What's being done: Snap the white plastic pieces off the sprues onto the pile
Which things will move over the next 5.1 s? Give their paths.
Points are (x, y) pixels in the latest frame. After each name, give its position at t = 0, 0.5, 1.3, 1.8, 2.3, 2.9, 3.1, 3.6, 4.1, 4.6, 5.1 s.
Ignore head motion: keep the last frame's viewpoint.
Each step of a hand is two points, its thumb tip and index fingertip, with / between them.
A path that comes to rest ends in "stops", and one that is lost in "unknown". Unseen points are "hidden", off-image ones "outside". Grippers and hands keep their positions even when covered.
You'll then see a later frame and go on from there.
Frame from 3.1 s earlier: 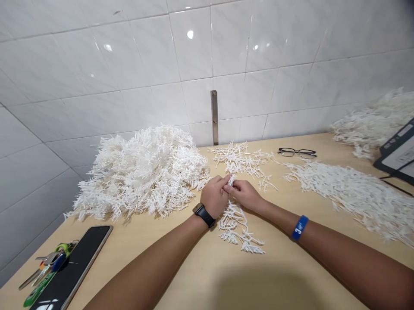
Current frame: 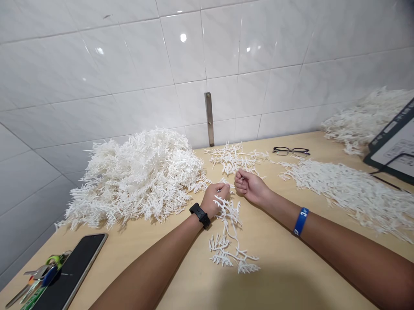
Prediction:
white branching plastic sprue: (231, 234) (231, 233) (226, 227) (226, 227) (225, 229) (226, 235) (226, 235) (223, 234) (223, 236) (223, 236) (220, 238)
left hand: (231, 184)/(221, 195) (232, 185)/(223, 196) (228, 183)/(227, 190) (229, 179)/(229, 188) (225, 175)/(226, 187) (232, 181)/(225, 191) (233, 182)/(224, 191) (232, 184)/(222, 193) (232, 182)/(224, 191) (232, 185)/(230, 193) (230, 188)/(220, 197)
right hand: (237, 168)/(241, 177) (224, 177)/(232, 188) (234, 173)/(244, 184) (233, 175)/(235, 179) (235, 188)/(235, 183) (225, 179)/(230, 187) (225, 182)/(229, 189) (228, 181)/(234, 190) (228, 178)/(237, 189) (229, 181)/(238, 190) (229, 185)/(239, 195)

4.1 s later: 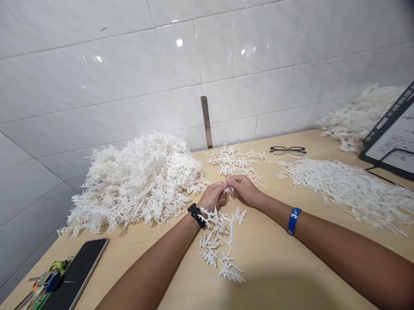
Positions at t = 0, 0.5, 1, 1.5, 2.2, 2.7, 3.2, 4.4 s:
white branching plastic sprue: (222, 237) (221, 236) (219, 239) (211, 231) (212, 232) stops
left hand: (229, 183)/(222, 192) (229, 186)/(227, 194) (227, 189)/(217, 198) (214, 182)/(206, 192) (222, 185)/(216, 194) (223, 186)/(217, 196) (217, 182)/(213, 190) (220, 181)/(218, 190)
right hand: (225, 180)/(234, 190) (226, 183)/(235, 191) (226, 186)/(236, 196) (234, 173)/(244, 181) (226, 176)/(233, 188) (226, 183)/(239, 190) (221, 182)/(229, 191) unknown

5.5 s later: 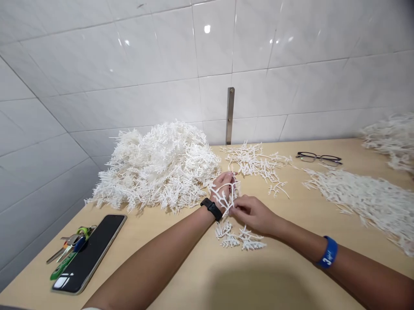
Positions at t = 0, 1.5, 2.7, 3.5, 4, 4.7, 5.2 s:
white branching plastic sprue: (232, 215) (247, 192) (243, 187) (244, 189) (244, 188) (244, 188) (241, 197)
left hand: (232, 173)/(236, 175) (238, 187)/(246, 186) (234, 175)/(235, 183) (236, 175)/(236, 185) (235, 176)/(236, 186) (236, 176)/(237, 186) (242, 182)/(237, 186)
right hand: (230, 209)/(241, 216) (241, 188)/(241, 188) (247, 190)/(249, 196) (243, 193)/(246, 200) (243, 193)/(247, 200) (244, 189)/(248, 195) (245, 185)/(245, 188)

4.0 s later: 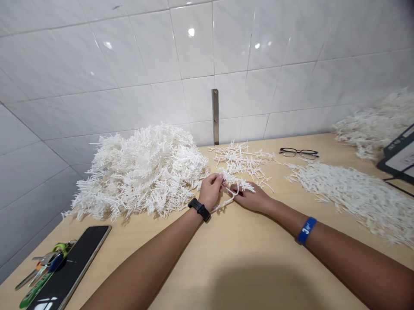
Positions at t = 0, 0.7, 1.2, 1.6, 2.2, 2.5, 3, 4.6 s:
white branching plastic sprue: (232, 187) (232, 186) (229, 196) (232, 191) (235, 192) (242, 204) (240, 199) (243, 205)
left hand: (223, 175)/(224, 185) (223, 175)/(224, 185) (229, 181)/(225, 185) (227, 175)/(228, 187) (235, 185)/(229, 194) (241, 193)/(231, 202) (238, 187)/(231, 197) (240, 192)/(235, 195)
right hand: (231, 192)/(236, 198) (232, 187)/(236, 193) (231, 183)/(233, 187) (232, 182)/(234, 185) (236, 177)/(244, 187) (251, 166)/(254, 175) (243, 175)/(244, 170) unknown

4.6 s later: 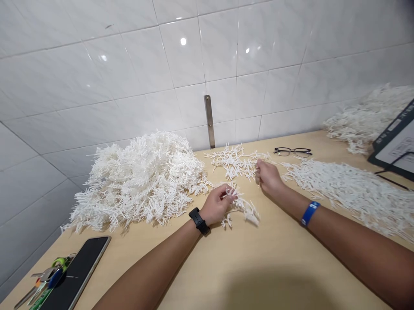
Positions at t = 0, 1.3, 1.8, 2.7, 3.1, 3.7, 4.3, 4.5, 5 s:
white branching plastic sprue: (240, 208) (235, 204) (233, 204) (235, 202) (236, 207) (235, 207) (236, 210) (235, 211) (232, 213)
left hand: (237, 195)/(232, 198) (235, 187)/(232, 192) (234, 185)/(227, 191) (229, 187)/(227, 193) (233, 188)/(228, 197) (229, 189)/(226, 194) (233, 189)/(229, 196) (234, 191)/(228, 197) (233, 193)/(229, 198)

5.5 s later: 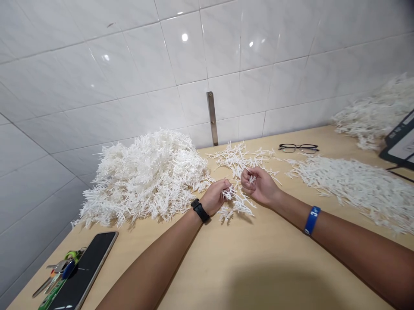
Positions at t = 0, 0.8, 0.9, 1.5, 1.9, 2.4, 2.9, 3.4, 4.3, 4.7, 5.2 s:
white branching plastic sprue: (236, 203) (218, 195) (219, 196) (220, 192) (226, 194) (236, 199) (232, 198) (235, 198) (237, 191) (238, 192) (242, 196)
handful of small white plastic pieces: (252, 179) hidden hidden hidden (258, 173) (255, 176) (253, 178) (250, 181) hidden hidden hidden
left hand: (231, 184)/(226, 190) (215, 178)/(210, 185) (216, 179)/(211, 186) (215, 178)/(210, 184) (218, 178)/(214, 186) (230, 183)/(227, 191) (229, 183)/(225, 189) (230, 182)/(227, 188) (232, 180)/(230, 183) (236, 183)/(232, 173) (236, 184)/(231, 191)
right hand: (246, 169)/(250, 177) (239, 173)/(243, 183) (238, 178)/(239, 183) (237, 187)/(239, 191) (252, 167)/(257, 172) (233, 176)/(243, 189) (234, 179)/(245, 188) (241, 173)/(246, 178) (233, 179)/(241, 187) (233, 180)/(232, 184) (233, 181)/(239, 189)

